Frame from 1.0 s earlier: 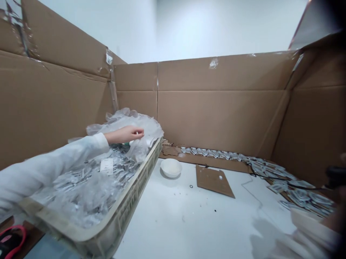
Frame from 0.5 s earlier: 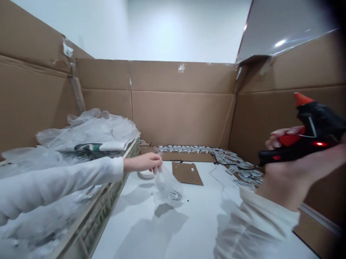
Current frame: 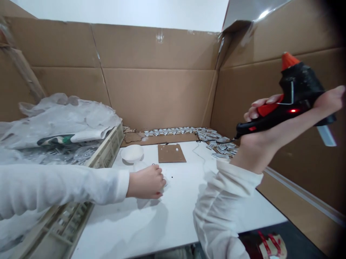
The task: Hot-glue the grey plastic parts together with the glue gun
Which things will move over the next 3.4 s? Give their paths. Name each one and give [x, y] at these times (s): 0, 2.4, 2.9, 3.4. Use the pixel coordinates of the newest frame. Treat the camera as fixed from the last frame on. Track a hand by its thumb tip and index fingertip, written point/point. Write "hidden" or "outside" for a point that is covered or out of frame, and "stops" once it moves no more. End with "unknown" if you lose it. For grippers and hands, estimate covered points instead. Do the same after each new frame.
black and orange glue gun: [295, 97] [289, 100] [293, 98] [302, 100]
left hand: [160, 192]/[156, 185] [108, 102]/[109, 109] [138, 154]/[134, 154] unknown
right hand: outside/[275, 105] [342, 95]/[277, 101] [342, 92]/[276, 101] outside/[282, 104]

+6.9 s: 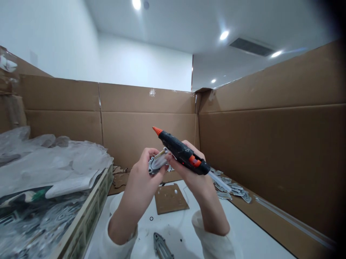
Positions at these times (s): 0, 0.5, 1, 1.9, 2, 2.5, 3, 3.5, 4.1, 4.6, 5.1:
black and orange glue gun: [181, 152] [180, 153] [177, 154] [162, 157] [162, 157] [162, 157] [162, 157] [164, 155] [177, 150] [172, 154] [169, 155]
grey arched plastic frame: [158, 161] [156, 159] [143, 150] [135, 149] [135, 149] [135, 149] [136, 148] [135, 148] [135, 148] [141, 152] [141, 151]
translucent plastic pane: [159, 161] [158, 159] [143, 149] [135, 146] [135, 146] [135, 146] [136, 146] [135, 145] [139, 147] [142, 155] [143, 155]
left hand: [166, 164]/[161, 158] [159, 158]/[158, 156] [149, 149]/[146, 147] [142, 146]/[140, 142] [141, 146]/[139, 142] [142, 145]/[140, 142] [144, 145]/[141, 142] [143, 145]/[140, 142] [139, 148]/[134, 150] [142, 147]/[144, 145] [141, 148]/[144, 145]
right hand: [168, 157]/[172, 156] [167, 154]/[171, 153] [162, 153]/[167, 154] [150, 156]/[160, 166] [150, 157]/[159, 166] [150, 156]/[161, 166] [151, 155]/[160, 167] [152, 154]/[161, 165] [161, 154]/[169, 157] [166, 153]/[167, 165] [165, 151]/[167, 165]

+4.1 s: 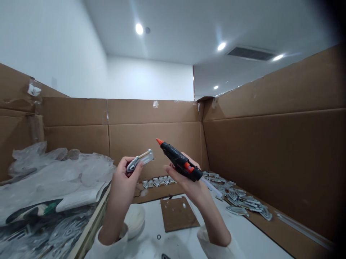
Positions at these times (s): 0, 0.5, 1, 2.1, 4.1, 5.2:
black and orange glue gun: [181, 162] [176, 167] [173, 167] [186, 161] [233, 151] [229, 152]
grey arched plastic frame: [139, 161] [145, 165] [145, 164] [141, 163] hidden [147, 185]
translucent plastic pane: [143, 160] [146, 168] [147, 168] [142, 165] hidden hidden
left hand: [143, 161]/[138, 163] [146, 160]/[148, 158] [145, 161]/[148, 157] [142, 159]/[140, 159] unknown
right hand: [164, 167]/[173, 169] [169, 166]/[171, 178] [168, 164]/[171, 177] [178, 157]/[184, 171] [242, 140]/[223, 156] [238, 142]/[221, 158]

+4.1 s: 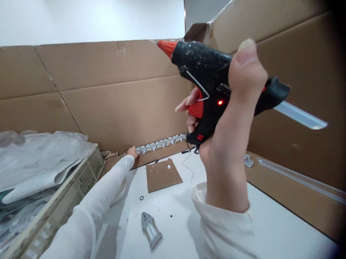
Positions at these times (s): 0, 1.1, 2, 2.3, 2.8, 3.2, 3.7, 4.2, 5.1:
black and orange glue gun: [216, 83] [207, 86] [126, 114] [115, 125] [109, 133] [128, 112] [177, 84] [154, 101] [106, 141]
grey arched plastic frame: [151, 230] [151, 230] [151, 230] [151, 230] [151, 230] [151, 230] [155, 231] [124, 137] [103, 158]
translucent plastic pane: hidden hidden hidden [115, 172] [117, 150] [113, 138] [138, 115] [114, 135] [92, 166]
right hand: [242, 40]/[197, 99] [231, 46]/[192, 103] [115, 94]/[130, 133] [89, 135]/[114, 140] [94, 146]/[109, 144] [107, 125]/[123, 126] [144, 102]/[158, 105] [114, 113]/[138, 119] [79, 167]/[93, 161]

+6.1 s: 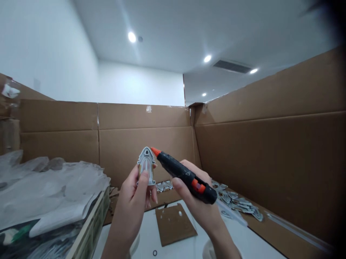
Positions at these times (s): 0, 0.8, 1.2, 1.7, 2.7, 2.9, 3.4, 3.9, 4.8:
black and orange glue gun: [184, 176] [179, 178] [182, 177] [186, 172] [179, 178] [180, 178] [180, 177] [178, 177] [221, 162]
grey arched plastic frame: [146, 165] [143, 166] [145, 166] [132, 160] [144, 180] [144, 179] [144, 180] [144, 179] [134, 184]
translucent plastic pane: [146, 168] [145, 167] [147, 168] [134, 162] [145, 177] [145, 176] [145, 177] [146, 176] [132, 183]
left hand: [151, 167]/[154, 169] [150, 167]/[153, 169] [150, 168]/[153, 175] [139, 165]/[138, 168] [144, 167]/[143, 169] [143, 167]/[143, 169] [145, 166]/[143, 170] [145, 166]/[143, 171] [132, 180]/[132, 180]
right hand: [170, 177]/[174, 184] [169, 176]/[177, 192] [174, 174]/[180, 191] [177, 166]/[187, 184] [175, 173]/[177, 193] [176, 174]/[178, 192] [176, 171]/[180, 189] [172, 172]/[179, 190] [222, 151]/[211, 166]

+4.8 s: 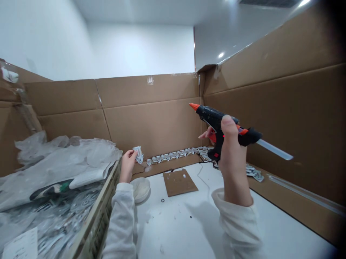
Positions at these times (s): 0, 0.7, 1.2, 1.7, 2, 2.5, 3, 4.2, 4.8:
black and orange glue gun: [221, 128] [239, 123] [231, 124] [223, 125] stops
grey arched plastic frame: [138, 155] hidden hidden [150, 161] [155, 160] [154, 160] [154, 160] hidden [151, 160]
right hand: [223, 115]/[210, 134] [251, 112]/[235, 125] [250, 114]/[219, 121] [255, 108]/[212, 116] [255, 108]/[217, 126] [260, 112]/[219, 129] [247, 112]/[216, 133] [254, 103]/[224, 127] [256, 103]/[221, 125]

